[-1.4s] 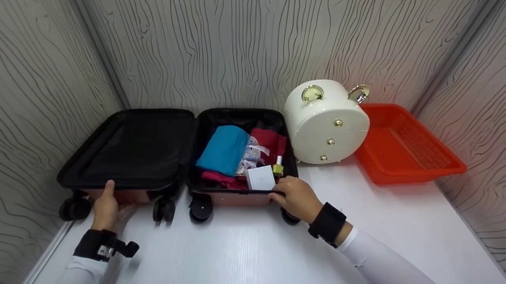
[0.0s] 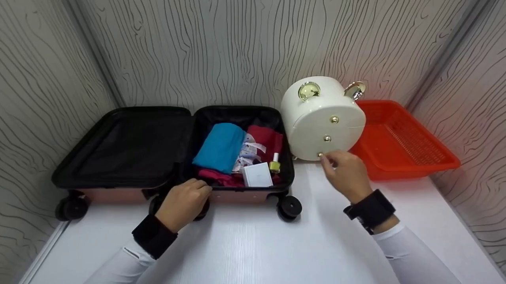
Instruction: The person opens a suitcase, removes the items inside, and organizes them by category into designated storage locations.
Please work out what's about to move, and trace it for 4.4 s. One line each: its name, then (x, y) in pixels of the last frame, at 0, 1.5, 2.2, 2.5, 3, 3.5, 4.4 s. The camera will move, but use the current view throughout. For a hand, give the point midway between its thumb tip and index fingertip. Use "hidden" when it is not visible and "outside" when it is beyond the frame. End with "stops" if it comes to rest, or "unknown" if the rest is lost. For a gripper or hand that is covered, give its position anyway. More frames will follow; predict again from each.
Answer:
orange plastic basket: (402, 140) (417, 162) (423, 166) (431, 189) (401, 215) (364, 210) (349, 198)
right hand: (327, 166) (379, 178) (376, 167) (383, 186) (356, 213) (315, 202) (302, 189)

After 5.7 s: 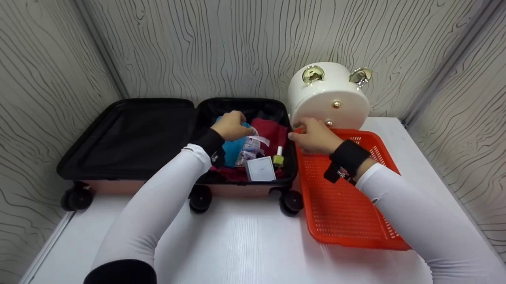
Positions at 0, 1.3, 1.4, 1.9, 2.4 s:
dark red garment with floral trim: (263, 138) (267, 128) (268, 126) (270, 110) (285, 110)
left hand: (256, 134) (264, 135) (262, 133) (269, 116) (279, 110)
right hand: (297, 138) (299, 144) (299, 144) (293, 138) (296, 115)

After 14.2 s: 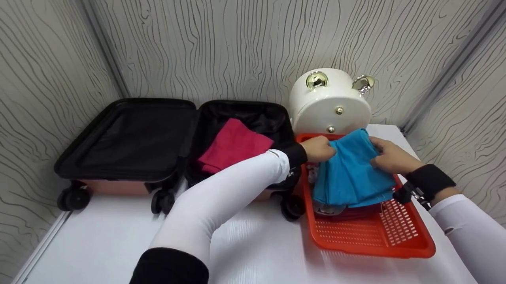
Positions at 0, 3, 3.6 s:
folded turquoise cloth: (353, 172) (334, 185) (334, 185)
folded pink cloth: (235, 147) (243, 147) (249, 133)
left hand: (335, 160) (235, 153) (255, 119)
right hand: (374, 158) (304, 156) (295, 152)

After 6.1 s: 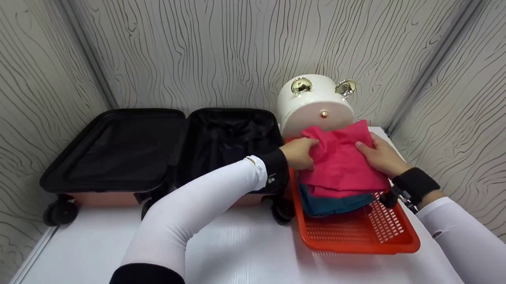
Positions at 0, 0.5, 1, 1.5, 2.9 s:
folded pink cloth: (342, 160) (335, 179) (332, 181) (329, 177) (340, 174)
left hand: (322, 161) (313, 184) (317, 189) (319, 188) (258, 197)
right hand: (361, 147) (353, 167) (355, 167) (324, 186) (303, 191)

